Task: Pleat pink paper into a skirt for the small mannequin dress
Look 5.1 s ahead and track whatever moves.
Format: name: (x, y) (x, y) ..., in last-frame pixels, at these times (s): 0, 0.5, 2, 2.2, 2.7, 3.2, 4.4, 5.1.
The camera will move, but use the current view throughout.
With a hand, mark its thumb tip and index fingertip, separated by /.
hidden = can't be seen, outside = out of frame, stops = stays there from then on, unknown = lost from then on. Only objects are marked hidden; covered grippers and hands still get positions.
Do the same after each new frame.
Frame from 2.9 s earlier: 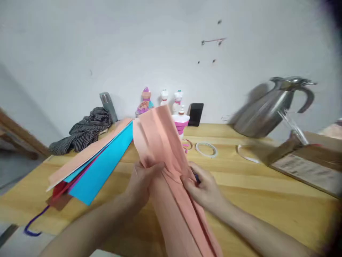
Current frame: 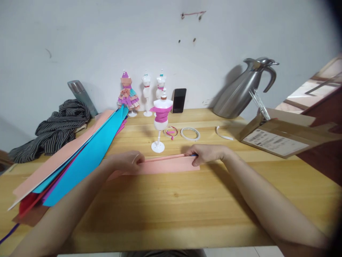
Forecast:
small blue thread snips: (192, 155) (191, 154) (190, 155) (189, 156) (188, 152) (178, 158) (191, 145) (189, 152)
left hand: (137, 170)/(134, 166) (133, 161)/(132, 164) (164, 173)/(161, 168) (164, 173)/(162, 167) (164, 172)/(160, 165) (160, 163)/(158, 166) (157, 154)/(153, 159) (158, 156)/(155, 159)
right hand: (197, 165)/(192, 164) (192, 163)/(192, 158) (194, 160)/(191, 159) (194, 161)/(189, 160) (190, 157)/(189, 158) (181, 165)/(175, 161) (187, 151)/(191, 152) (190, 157)/(192, 157)

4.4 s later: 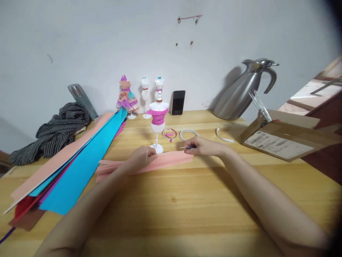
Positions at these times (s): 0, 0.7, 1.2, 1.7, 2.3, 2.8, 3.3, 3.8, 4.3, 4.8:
salmon pink paper sheet: (150, 163) (149, 165) (150, 164) (150, 167) (148, 159) (149, 158) (149, 156) (147, 157) stops
small blue thread snips: (189, 148) (187, 155) (187, 153) (187, 152) (203, 135) (171, 167) (163, 162) (165, 169) stops
left hand: (155, 157)/(150, 162) (155, 158)/(153, 162) (159, 163)/(156, 162) (163, 167)/(156, 164) (153, 157)/(145, 157) unknown
right hand: (185, 154)/(189, 155) (188, 160)/(190, 160) (188, 157)/(190, 156) (191, 156)/(187, 156) (188, 139)/(188, 142) (165, 170)/(159, 175) (162, 163)/(166, 166) (161, 160)/(163, 164) stops

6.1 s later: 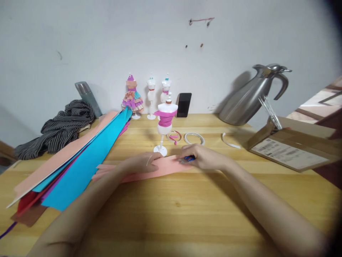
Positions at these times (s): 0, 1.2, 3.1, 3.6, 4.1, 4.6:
small blue thread snips: (187, 158) (183, 156) (193, 172) (192, 171) (179, 171) (188, 165)
left hand: (154, 167)/(163, 162) (152, 164)/(155, 164) (152, 173)/(149, 174) (154, 171)/(152, 173) stops
right hand: (182, 162)/(179, 165) (188, 159)/(178, 159) (198, 179)/(192, 181) (199, 176)/(194, 178) (175, 178)/(179, 182) (187, 179)/(190, 179)

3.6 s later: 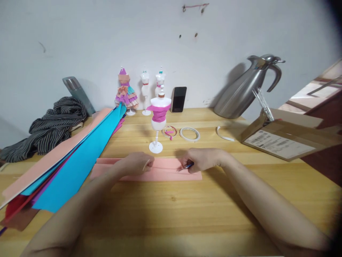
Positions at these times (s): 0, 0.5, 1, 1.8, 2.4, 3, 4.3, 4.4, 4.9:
small blue thread snips: (187, 166) (174, 166) (182, 160) (183, 156) (186, 153) (188, 151) (188, 158) stops
left hand: (149, 167)/(147, 170) (148, 167)/(148, 169) (148, 166)/(148, 167) (152, 168)/(151, 171) (151, 158)/(151, 161) (155, 158)/(149, 162) (150, 167)/(150, 167) (150, 167)/(151, 166) (155, 162)/(151, 166)
right hand: (193, 171)/(188, 172) (170, 174)/(174, 177) (181, 174)/(185, 173) (184, 170)/(185, 168) (189, 160)/(187, 156) (187, 158)/(191, 156) (193, 165)/(189, 160) (193, 166)/(189, 160) (187, 163)/(189, 159)

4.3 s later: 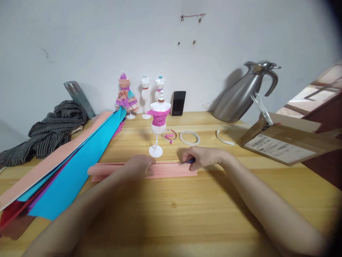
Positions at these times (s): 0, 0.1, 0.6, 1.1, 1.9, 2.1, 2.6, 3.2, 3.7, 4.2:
salmon pink paper sheet: (145, 171) (145, 171) (145, 171) (145, 170) (144, 174) (147, 170) (155, 168) (154, 174) (154, 176) (162, 160)
small blue thread snips: (188, 162) (188, 162) (186, 161) (186, 161) (189, 148) (194, 133) (171, 211) (153, 198) (155, 192) (186, 182)
left hand: (150, 171)/(149, 172) (150, 171)/(151, 170) (155, 166)/(151, 170) (153, 168)/(151, 168) (149, 170)/(147, 169) (150, 167)/(146, 164) (155, 168)/(150, 167) (161, 167)/(158, 169) (162, 169)/(158, 173) (158, 170)/(163, 163)
right hand: (193, 170)/(190, 164) (193, 170)/(190, 165) (188, 168)/(189, 163) (190, 169)/(188, 162) (186, 153)/(187, 150) (192, 137)/(189, 141) (177, 213)/(172, 223) (154, 208)/(152, 207) (153, 199)/(156, 199) (182, 189)/(186, 190)

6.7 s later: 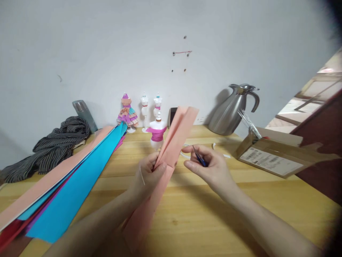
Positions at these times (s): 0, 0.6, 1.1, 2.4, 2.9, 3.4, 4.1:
salmon pink paper sheet: (164, 171) (166, 176) (164, 180) (167, 183) (162, 177) (164, 178) (165, 178)
small blue thread snips: (199, 157) (193, 161) (185, 165) (199, 169) (193, 166) (188, 168) (187, 167)
left hand: (167, 164)/(171, 160) (173, 170)/(174, 171) (173, 170)/(169, 174) (174, 174)/(169, 177) (168, 167)/(170, 167) (170, 168)/(172, 167) (170, 169)/(172, 168)
right hand: (182, 159)/(184, 153) (178, 161)/(187, 169) (173, 166)/(184, 172) (196, 177)/(201, 177) (189, 172)/(195, 175) (184, 172)/(191, 175) (183, 170)/(188, 173)

